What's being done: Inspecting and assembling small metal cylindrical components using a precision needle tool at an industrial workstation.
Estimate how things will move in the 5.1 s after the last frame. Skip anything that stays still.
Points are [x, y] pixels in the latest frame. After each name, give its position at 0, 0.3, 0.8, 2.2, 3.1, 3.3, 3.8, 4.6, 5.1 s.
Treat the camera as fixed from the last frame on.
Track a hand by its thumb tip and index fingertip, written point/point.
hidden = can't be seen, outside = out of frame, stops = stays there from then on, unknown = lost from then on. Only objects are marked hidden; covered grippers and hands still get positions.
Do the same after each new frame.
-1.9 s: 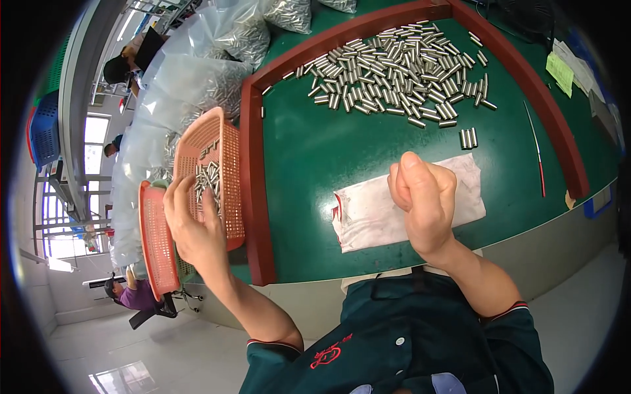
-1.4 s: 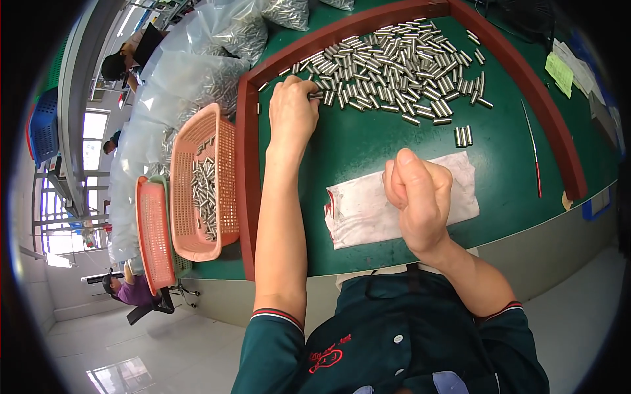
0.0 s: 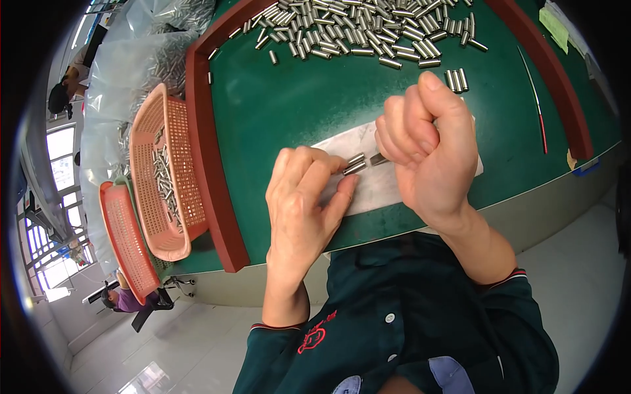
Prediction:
flat metal blade tool: [379, 159] [372, 161] [371, 160] hidden [384, 152] [380, 150] [373, 149] [359, 148] [412, 152]
small steel cylinder: [355, 168] [360, 167] [361, 165] [362, 166] [378, 178] stops
small steel cylinder: [355, 160] [354, 158] [356, 158] [356, 157] [363, 154] [364, 153] [366, 154] [368, 156] [355, 157]
right hand: [427, 75]/[434, 144] [417, 75]/[430, 145] [418, 74]/[430, 145] [395, 92]/[406, 160] [416, 62]/[426, 126] [419, 61]/[428, 126] [411, 63]/[427, 127] [398, 78]/[408, 148] [465, 81]/[461, 144]

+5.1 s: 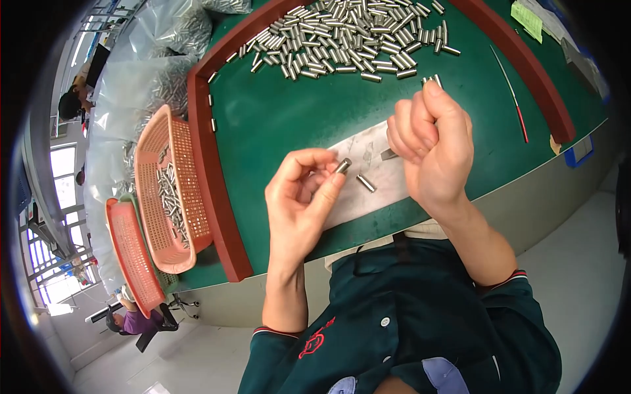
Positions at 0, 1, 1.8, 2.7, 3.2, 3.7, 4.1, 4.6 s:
flat metal blade tool: [389, 155] [390, 154] [388, 158] [382, 156] [373, 153] [364, 151] [354, 143] [408, 150]
small steel cylinder: [214, 125] [214, 125] hidden [362, 167] [364, 163] [364, 163] [364, 162] [316, 135]
left hand: [338, 175]/[334, 164] [195, 159]/[189, 144] [222, 120]/[219, 118] [355, 174]/[351, 167] [357, 175]/[353, 169] [357, 178]/[354, 173] [359, 178]/[356, 172] [303, 124]/[325, 124]
right hand: [430, 84]/[434, 142] [434, 88]/[443, 145] [433, 80]/[441, 133] [442, 79]/[446, 140] [423, 78]/[430, 141] [414, 81]/[422, 145] [396, 93]/[408, 160] [479, 101]/[472, 159]

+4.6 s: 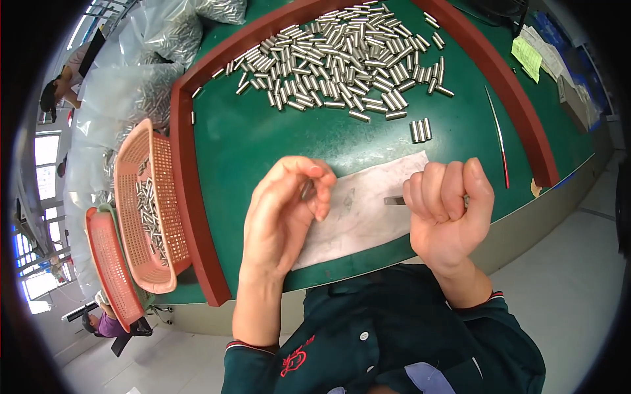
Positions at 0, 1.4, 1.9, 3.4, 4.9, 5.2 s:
flat metal blade tool: [394, 201] [387, 194] [383, 192] [404, 202] [374, 188] [372, 187]
left hand: [292, 168]/[314, 167] [357, 209]/[357, 205] [358, 210]/[357, 205] [339, 109]/[333, 108] [351, 201]/[348, 197] [353, 202]/[348, 200]
right hand: [472, 159]/[456, 214] [444, 127]/[442, 188] [442, 126]/[439, 190] [460, 159]/[450, 211] [425, 117]/[424, 180] [422, 119]/[420, 180]

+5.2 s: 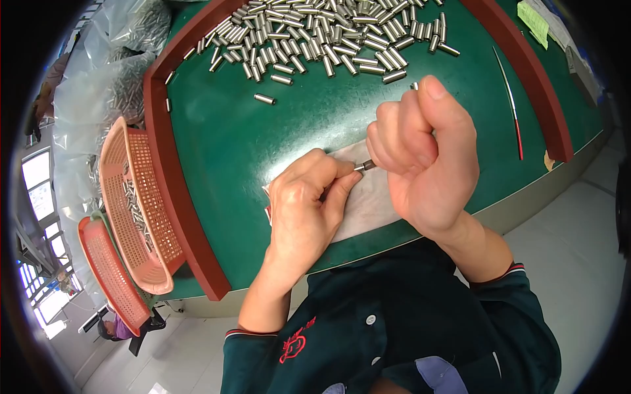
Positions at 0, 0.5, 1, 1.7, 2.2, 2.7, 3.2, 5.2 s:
flat metal blade tool: [370, 164] [364, 164] [399, 175] [402, 171] [386, 173] [374, 175] hidden hidden
small steel cylinder: [358, 168] [360, 167] [327, 167] hidden hidden hidden hidden hidden
small steel cylinder: [264, 98] [264, 98] [264, 98] [276, 101] [357, 172] [357, 174] [356, 177] hidden
left hand: [349, 177]/[344, 176] [350, 178]/[344, 178] [321, 175]/[320, 166] [275, 115]/[262, 120] [343, 182]/[334, 178] [345, 182]/[336, 181] [345, 185]/[334, 188] [272, 83]/[260, 86]
right hand: [429, 78]/[429, 154] [416, 92]/[416, 166] [446, 98]/[444, 171] [443, 97]/[445, 168] [442, 84]/[442, 163] [429, 83]/[436, 160] [417, 108]/[415, 189] unknown

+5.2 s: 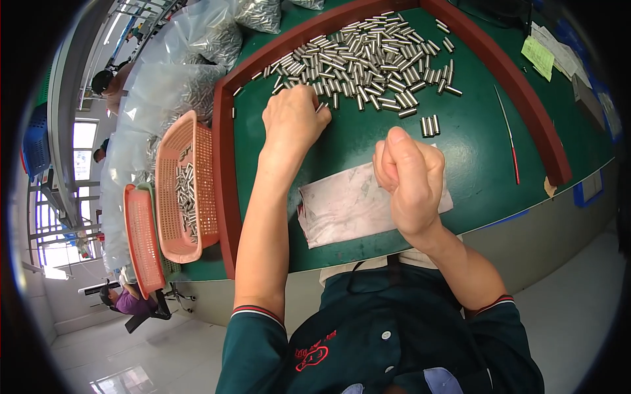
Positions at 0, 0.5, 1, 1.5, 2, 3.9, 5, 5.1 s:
flat metal blade tool: hidden [378, 181] [377, 179] [372, 183] [369, 181] [371, 176] [365, 172] [364, 171]
pair of small steel cylinders: [321, 106] [345, 151] [364, 194] stops
left hand: [318, 113]/[308, 113] [336, 158]/[331, 154] [357, 204]/[355, 188] [359, 201]/[354, 193] stops

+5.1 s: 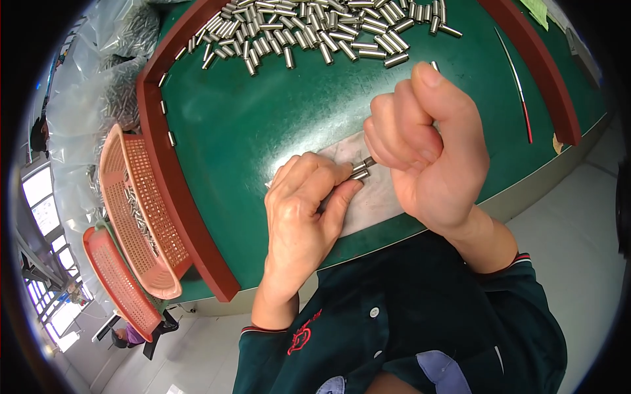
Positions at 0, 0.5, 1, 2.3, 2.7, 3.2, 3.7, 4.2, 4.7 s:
flat metal blade tool: [370, 162] [380, 165] [389, 167] [401, 168] [398, 166] [396, 171] [391, 174] [384, 167] [378, 165]
small steel cylinder: [289, 57] [289, 57] [289, 57] [314, 64] [376, 174] [379, 179] [374, 178] [368, 174] [367, 168]
left hand: [350, 186]/[344, 175] [351, 191]/[345, 178] [342, 178]/[337, 183] [296, 85]/[282, 86] [348, 176]/[340, 172] [354, 178]/[343, 175] stops
right hand: [426, 65]/[435, 152] [404, 97]/[416, 180] [461, 101]/[451, 172] [453, 103]/[449, 171] [457, 93]/[453, 164] [458, 85]/[457, 160] [442, 67]/[454, 153] [434, 64]/[448, 149] [430, 80]/[439, 167]

